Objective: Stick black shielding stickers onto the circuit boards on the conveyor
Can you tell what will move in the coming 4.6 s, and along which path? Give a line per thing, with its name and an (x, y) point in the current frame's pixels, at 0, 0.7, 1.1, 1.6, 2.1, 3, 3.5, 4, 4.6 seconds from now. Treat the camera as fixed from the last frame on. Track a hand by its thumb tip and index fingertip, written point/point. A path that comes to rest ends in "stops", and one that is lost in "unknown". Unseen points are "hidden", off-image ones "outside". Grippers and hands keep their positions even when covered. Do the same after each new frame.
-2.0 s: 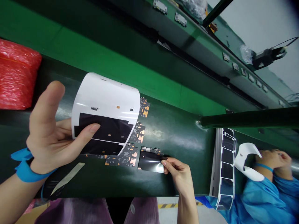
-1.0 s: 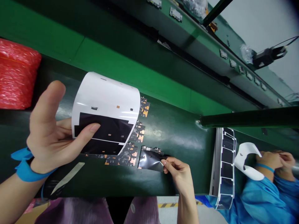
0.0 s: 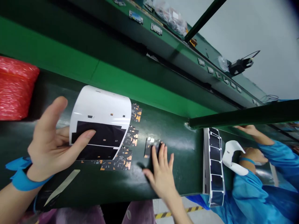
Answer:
white sticker backing sheet: (100, 123) (126, 129) (112, 208) (132, 168) (120, 185) (110, 193) (118, 188) (86, 195) (56, 170)
circuit board: (152, 147) (191, 106) stops
circuit board: (136, 113) (136, 113) (136, 113) (136, 113) (136, 113) (136, 113) (136, 113) (136, 113) (151, 113)
black shielding sticker: (151, 149) (191, 107) stops
black shielding sticker: hidden hidden hidden (129, 151) (136, 161) (135, 155) (134, 152) (121, 144) (60, 117)
left hand: (90, 135)/(49, 102) (108, 154)/(106, 112) (103, 167)/(123, 133) (125, 165)/(124, 130) (124, 162)/(128, 151) (124, 162)/(113, 165) (121, 160)/(132, 140) (109, 165)/(124, 143) (75, 149)/(87, 125)
right hand: (138, 172)/(150, 149) (118, 156)/(124, 122) (141, 211)/(138, 154) (141, 160)/(151, 143) (138, 171)/(135, 161) (133, 162)/(127, 166) (132, 154)/(135, 157) (168, 137)/(158, 135) (153, 126)/(146, 119)

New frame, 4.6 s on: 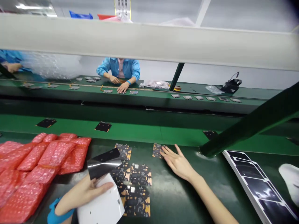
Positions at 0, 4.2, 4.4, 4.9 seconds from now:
white sticker backing sheet: (100, 202) (100, 205) (124, 198) (125, 206)
circuit board: (160, 151) (165, 147) (160, 137) (160, 137)
black shielding sticker: (104, 163) (165, 148) (160, 137) (160, 137)
left hand: (110, 184)/(116, 168) (105, 178)/(114, 165) (117, 184)/(122, 163) (132, 177)/(131, 163)
right hand: (165, 162)/(157, 157) (168, 162)/(172, 148) (154, 164)/(153, 151) (138, 189)/(137, 172)

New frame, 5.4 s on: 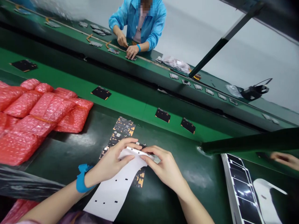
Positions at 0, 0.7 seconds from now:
left hand: (133, 155)/(136, 140) (134, 157)/(136, 149)

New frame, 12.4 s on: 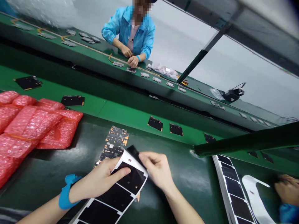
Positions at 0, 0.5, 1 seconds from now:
long sheet of black stickers: (114, 195) (108, 201) (116, 218)
black shielding sticker: (135, 154) (124, 150) (133, 186)
left hand: (128, 168)/(130, 163) (124, 165)/(131, 161) (123, 209)/(133, 202)
right hand: (142, 154)/(138, 157) (132, 168)/(125, 157) (136, 185)/(126, 191)

